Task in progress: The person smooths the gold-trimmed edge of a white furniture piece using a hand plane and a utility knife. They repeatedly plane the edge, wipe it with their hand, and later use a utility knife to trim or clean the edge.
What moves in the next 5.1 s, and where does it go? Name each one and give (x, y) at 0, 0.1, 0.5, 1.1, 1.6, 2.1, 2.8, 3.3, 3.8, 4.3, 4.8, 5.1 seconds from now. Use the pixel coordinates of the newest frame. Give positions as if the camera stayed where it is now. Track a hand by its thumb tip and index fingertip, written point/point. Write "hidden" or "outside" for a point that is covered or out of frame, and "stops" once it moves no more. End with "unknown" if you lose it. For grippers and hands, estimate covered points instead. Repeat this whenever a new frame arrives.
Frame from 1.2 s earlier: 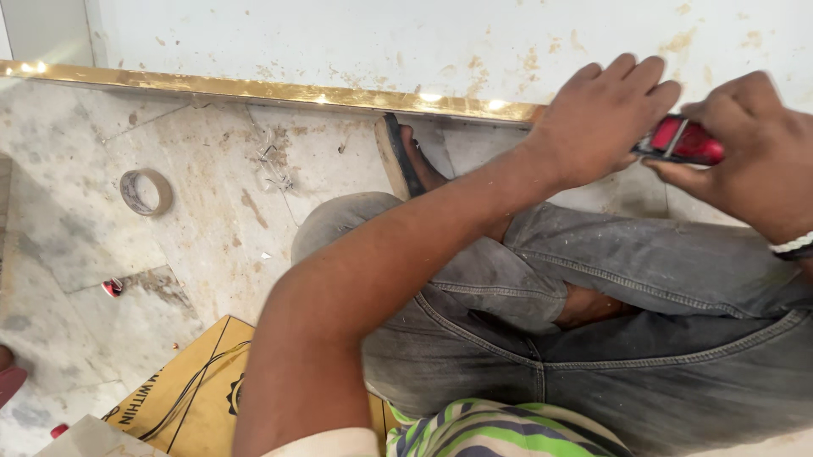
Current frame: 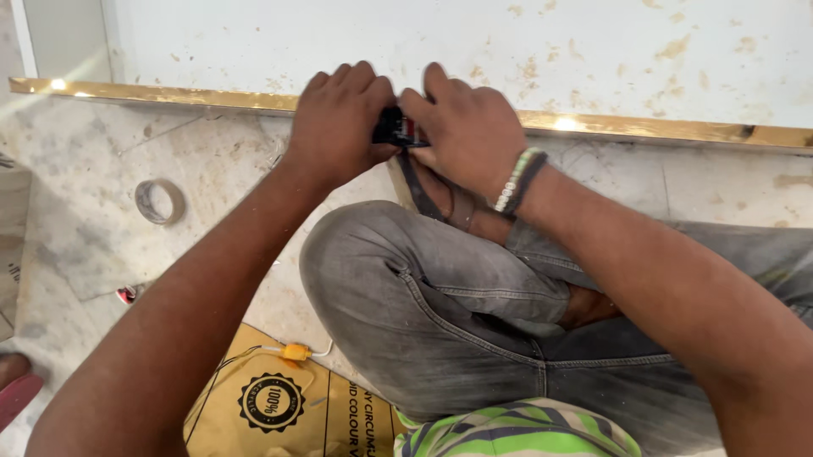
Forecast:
red and gray metal hand plane: (401, 127) (426, 124) (663, 142) (598, 132) (391, 121) (705, 156) (555, 128) (264, 116) outside outside outside outside
left hand: (405, 148)/(393, 103) (420, 146)/(412, 101) (628, 121)/(656, 83) (565, 145)/(580, 90) (394, 145)/(383, 107) (647, 155)/(684, 108) (533, 135)/(536, 93) (277, 144)/(259, 108) (494, 130)/(490, 71) (621, 131)/(588, 134) (603, 146)/(598, 106) (573, 126)/(534, 124)
right hand: (427, 149)/(431, 107) (445, 151)/(458, 109) (631, 168)/(679, 126) (581, 163)/(618, 123) (412, 151)/(422, 115) (672, 183)/(715, 130) (542, 162)/(579, 119) (282, 143)/(282, 94) outside outside outside outside

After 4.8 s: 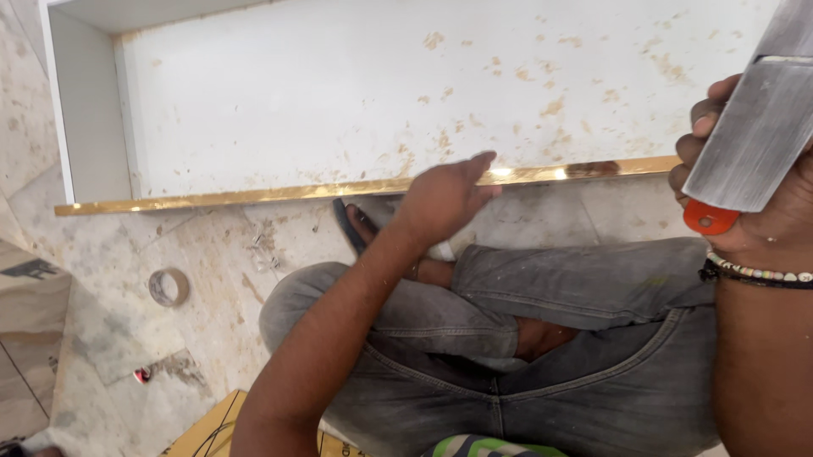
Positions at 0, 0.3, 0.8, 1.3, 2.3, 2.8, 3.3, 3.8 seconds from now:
red and gray metal hand plane: (760, 114) (702, 120) (698, 132) (693, 130) (703, 124) outside outside (662, 126)
left hand: (493, 190)/(486, 160) (464, 178)/(442, 180) (455, 191)/(429, 153) (509, 221)/(462, 159) (515, 244)/(489, 179) (579, 207)/(598, 161) (559, 221)/(581, 173) (488, 241)/(467, 176)
right hand: (812, 123)/(725, 129) (743, 135)/(677, 138) (739, 138)/(686, 133) (732, 135)/(685, 128) (764, 126)/(698, 125) outside outside (663, 140)/(650, 116)

